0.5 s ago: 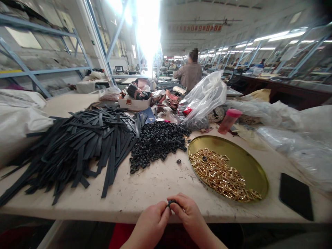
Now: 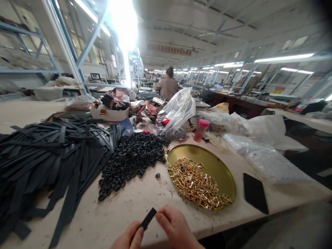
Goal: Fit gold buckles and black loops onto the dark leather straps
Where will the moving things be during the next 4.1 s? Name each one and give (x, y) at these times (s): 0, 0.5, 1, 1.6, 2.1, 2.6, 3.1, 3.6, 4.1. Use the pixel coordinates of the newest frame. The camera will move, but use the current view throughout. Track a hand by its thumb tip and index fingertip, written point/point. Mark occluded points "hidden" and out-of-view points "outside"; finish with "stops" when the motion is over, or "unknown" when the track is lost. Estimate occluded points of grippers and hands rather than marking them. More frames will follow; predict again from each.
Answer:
dark leather strap: (146, 225) (148, 211) (136, 224) (137, 234) (139, 246) (146, 244) outside (143, 229) (139, 205)
small black loop: (140, 235) (137, 233) (133, 232) (131, 243) hidden hidden hidden hidden hidden
small black loop: (158, 176) (158, 176) (158, 176) (158, 176) (158, 176) (158, 176) (158, 176) (158, 176) (152, 182)
gold buckle: hidden (175, 175) (144, 221) (144, 238) (145, 234) (144, 239) outside hidden hidden
right hand: (159, 209)/(159, 216) (175, 175)/(177, 183) (142, 220)/(145, 224) (145, 248)/(143, 243) (146, 231)/(146, 229) (151, 230)/(148, 243) outside (170, 164)/(168, 168) (153, 184)/(152, 184)

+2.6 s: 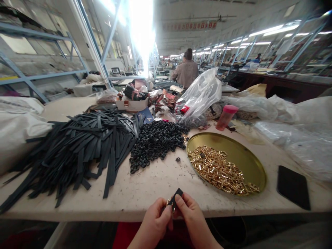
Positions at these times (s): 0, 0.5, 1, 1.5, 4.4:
dark leather strap: (171, 205) (174, 218) (168, 196) (163, 180) (173, 211)
small black loop: (178, 159) (178, 159) (178, 159) (173, 163) (179, 202)
gold buckle: (169, 202) (174, 215) hidden hidden hidden
left hand: (173, 204)/(171, 213) (179, 221)/(171, 227) unknown
right hand: (175, 196)/(173, 205) (177, 214)/(180, 218) (190, 149)/(189, 152) (174, 164)/(173, 164) (176, 204)/(178, 200)

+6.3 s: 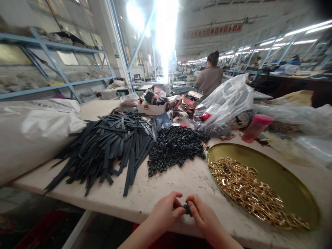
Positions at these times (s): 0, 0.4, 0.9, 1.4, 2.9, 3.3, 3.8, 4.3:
dark leather strap: (184, 210) (171, 207) (181, 203) stops
dark leather strap: hidden (131, 159) (190, 219) (177, 209) (171, 205) (179, 193) (175, 206) (169, 239)
small black loop: (187, 208) (188, 205) (188, 202) (189, 198) stops
small black loop: hidden hidden hidden hidden (193, 165) (185, 190) hidden hidden
left hand: (180, 209)/(181, 197) (132, 163)/(129, 164) (172, 206)/(174, 205) (173, 196)/(173, 192) (176, 196)/(177, 198) (182, 190)/(184, 197) (181, 187)/(184, 190) (185, 221)/(185, 224)
right hand: (188, 204)/(185, 207) (187, 193)/(186, 194) (197, 202)/(188, 199) (176, 235)/(179, 233) (194, 168)/(192, 169) (187, 185)/(186, 186) (216, 247)/(209, 243) outside

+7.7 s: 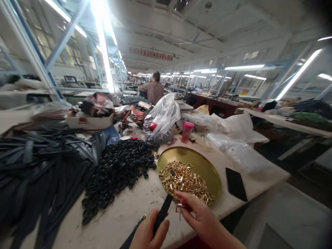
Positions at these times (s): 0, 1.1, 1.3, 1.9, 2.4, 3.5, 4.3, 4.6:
dark leather strap: (160, 219) outside outside outside outside (115, 214) (130, 236) outside
gold buckle: (179, 208) (153, 248) outside (142, 248) outside hidden hidden hidden
small black loop: (146, 176) (146, 176) (146, 176) (146, 176) (146, 176) (144, 184) (140, 221) (144, 227)
left hand: (167, 220)/(167, 219) outside outside (147, 247)/outside outside (119, 211)/(120, 220) (136, 233)/(137, 245) (136, 247)/(141, 242)
right hand: (182, 207)/(175, 195) outside/(156, 237) outside (147, 246)/outside outside (142, 183)/(141, 187) (139, 223)/(141, 219) (140, 233)/(142, 233)

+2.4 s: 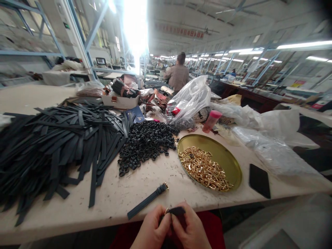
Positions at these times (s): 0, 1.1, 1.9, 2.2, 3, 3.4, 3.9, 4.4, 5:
dark leather strap: (170, 214) (134, 156) (157, 182) (157, 194) (149, 182) (151, 188) (160, 218) (163, 231) (149, 193)
gold buckle: (168, 211) hidden hidden hidden (163, 190) (172, 192) hidden hidden hidden
small black loop: (167, 154) (164, 157) (164, 182) (167, 186) (164, 193) (162, 197) hidden hidden hidden
left hand: (173, 212)/(169, 223) (148, 170)/(148, 177) (163, 186)/(163, 195) (164, 195)/(167, 193) (156, 195)/(155, 195) (161, 202)/(162, 198) (169, 225)/(168, 217) (168, 228)/(173, 217) (155, 208)/(157, 221)
right hand: (172, 214)/(173, 216) (164, 157)/(163, 159) (167, 181)/(166, 180) (168, 187)/(167, 188) (160, 191)/(162, 195) (163, 191)/(165, 191) (167, 220)/(166, 227) (168, 220)/(168, 226) (159, 201)/(155, 201)

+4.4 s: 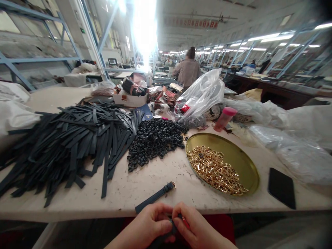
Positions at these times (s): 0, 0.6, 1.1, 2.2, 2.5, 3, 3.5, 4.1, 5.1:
dark leather strap: (169, 232) (162, 203) (149, 184) stops
dark leather strap: (106, 168) (106, 168) (106, 168) (126, 181) (136, 183) (146, 194) (150, 198) (157, 179) (171, 193)
small black loop: hidden hidden hidden hidden hidden hidden (171, 157) (171, 169) (175, 191)
left hand: (175, 227)/(179, 217) (161, 205)/(163, 218) (141, 172)/(141, 175) (130, 174)/(133, 165) (141, 178)/(145, 171) (150, 194)/(158, 181) (156, 194)/(158, 190) (161, 177)/(164, 183) (172, 194)/(175, 202)
right hand: (175, 219)/(174, 225) (166, 199)/(161, 198) (162, 179)/(162, 180) (152, 148)/(152, 138) (161, 153)/(159, 148) (168, 158)/(166, 158) (173, 156)/(171, 155) (173, 168)/(171, 172) (178, 191)/(174, 183)

